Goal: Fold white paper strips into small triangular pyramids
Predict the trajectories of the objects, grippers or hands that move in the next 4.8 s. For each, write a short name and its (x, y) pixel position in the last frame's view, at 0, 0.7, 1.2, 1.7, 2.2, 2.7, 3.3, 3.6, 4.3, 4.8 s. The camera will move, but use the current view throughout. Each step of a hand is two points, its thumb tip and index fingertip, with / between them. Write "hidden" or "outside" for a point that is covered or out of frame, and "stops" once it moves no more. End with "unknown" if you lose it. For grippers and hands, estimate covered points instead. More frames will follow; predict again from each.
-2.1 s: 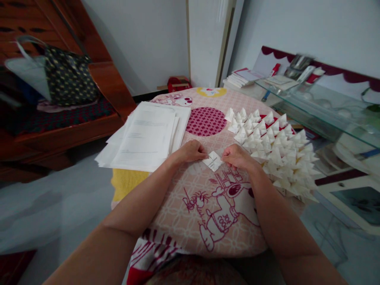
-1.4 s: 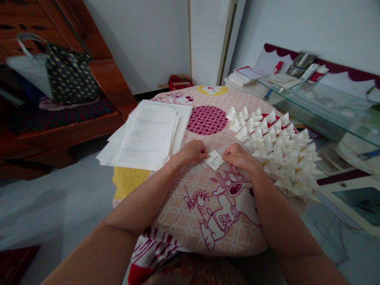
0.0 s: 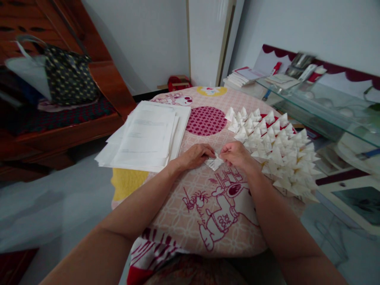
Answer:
folded white paper: (214, 162) (213, 161) (212, 161) (213, 160) (213, 159) (213, 159) (215, 161) (215, 159) (211, 148) (211, 157)
left hand: (206, 157)/(215, 160) (208, 158)/(214, 157) (202, 159)/(214, 157) (209, 158)/(214, 149) (212, 154)/(205, 156) (213, 153)/(205, 155) (214, 154)/(206, 158) (214, 152)/(208, 154) (214, 145)/(212, 145) (210, 152)/(211, 150)

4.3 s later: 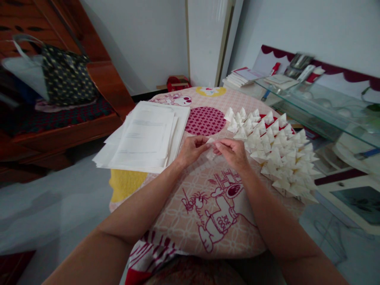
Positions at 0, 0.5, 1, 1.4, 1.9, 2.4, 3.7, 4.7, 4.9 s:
folded white paper: (211, 149) (210, 158) (210, 163) (212, 166) (212, 165) (212, 160) stops
left hand: (213, 146)/(211, 146) (209, 152)/(210, 151) (205, 158)/(207, 156) (203, 165)/(209, 162) (205, 167)/(209, 162) (205, 163)/(207, 164) (204, 157)/(201, 160) stops
right hand: (216, 143)/(213, 148) (215, 154)/(217, 159) (215, 159)/(221, 162) (220, 162)/(215, 165) (217, 169)/(214, 165) unknown

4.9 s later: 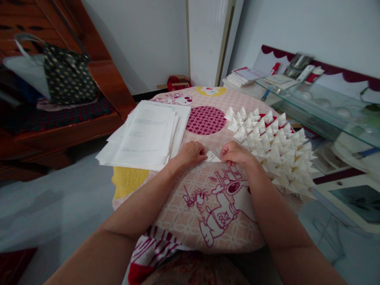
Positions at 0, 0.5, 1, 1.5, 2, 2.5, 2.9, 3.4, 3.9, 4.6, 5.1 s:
folded white paper: (212, 158) (208, 157) (209, 156) (207, 157) (212, 153) (213, 145) (212, 147) (210, 153) (210, 150) (211, 148) (213, 143)
left hand: (204, 156)/(202, 158) (205, 156)/(202, 158) (205, 158)/(203, 156) (197, 159)/(204, 155) (209, 152)/(203, 154) (216, 150)/(207, 157) (215, 148)/(207, 156) (214, 146)/(205, 154) (213, 143)/(207, 151) (212, 140)/(204, 147) (208, 139)/(205, 142)
right hand: (222, 161)/(222, 160) (211, 160)/(214, 159) (211, 161)/(213, 159) (211, 161)/(213, 159) (216, 149)/(219, 150) (212, 150)/(219, 157) (215, 149)/(219, 159) (213, 152)/(220, 161) (213, 150)/(219, 159) (213, 152)/(214, 155) (215, 147)/(213, 150)

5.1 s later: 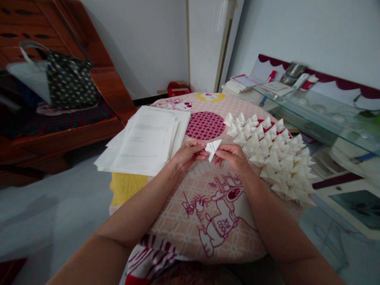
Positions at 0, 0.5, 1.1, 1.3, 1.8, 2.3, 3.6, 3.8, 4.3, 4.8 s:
folded white paper: (213, 149) (214, 150) (214, 152) (213, 154) (210, 158) (210, 160) (210, 151) (209, 155) (210, 166) (212, 170)
left hand: (208, 144)/(205, 148) (211, 146)/(208, 149) (214, 146)/(214, 148) (214, 147)/(213, 150) (211, 151)/(209, 151) (211, 152)/(209, 157) (213, 151)/(209, 156) (213, 148)/(206, 155) (209, 158)/(207, 166) (207, 165)/(210, 167)
right hand: (215, 152)/(213, 156) (213, 154)/(213, 157) (213, 151)/(213, 155) (213, 151)/(214, 158) (214, 156)/(212, 160) (211, 155)/(214, 163) (209, 156)/(211, 163) (208, 158)/(210, 165) (212, 163)/(217, 169) (218, 167)/(216, 168)

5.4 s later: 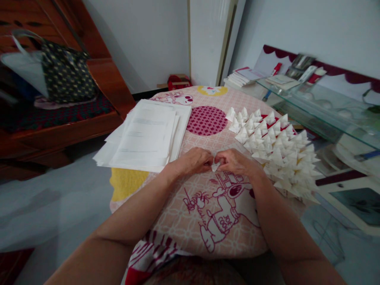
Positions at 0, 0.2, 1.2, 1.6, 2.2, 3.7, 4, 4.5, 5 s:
left hand: (209, 167)/(209, 168) (209, 167)/(210, 169) (206, 161)/(203, 165) (206, 161)/(202, 166) (205, 160)/(204, 160) (212, 167)/(209, 169) (211, 167)/(208, 170) (212, 163)/(209, 166) (215, 162)/(208, 165)
right hand: (219, 170)/(217, 168) (219, 170)/(216, 168) (216, 163)/(219, 165) (215, 161)/(218, 163) (216, 160)/(218, 163) (218, 160)/(221, 160) (217, 160)/(220, 160) (217, 158)/(221, 159) (215, 157)/(220, 157)

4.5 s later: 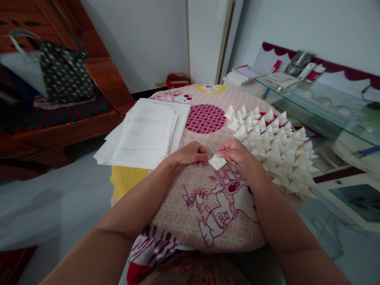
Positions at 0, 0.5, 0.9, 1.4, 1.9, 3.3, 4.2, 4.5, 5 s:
folded white paper: (217, 162) (216, 161) (210, 154) (209, 153) (210, 153) (208, 147) (207, 151) (206, 154) (205, 154)
left hand: (211, 160)/(208, 164) (213, 159)/(207, 162) (213, 152)/(203, 154) (213, 149)/(202, 152) (215, 149)/(204, 153) (212, 142)/(209, 144) (212, 146)/(208, 149) (212, 147)/(208, 150) (211, 149)/(208, 152)
right hand: (215, 156)/(220, 156) (213, 154)/(218, 155) (212, 148)/(218, 156) (213, 150)/(216, 155) (212, 151)/(216, 155) (207, 152)/(210, 154) (212, 145)/(212, 148) (210, 156)/(210, 150) (209, 154)/(210, 154)

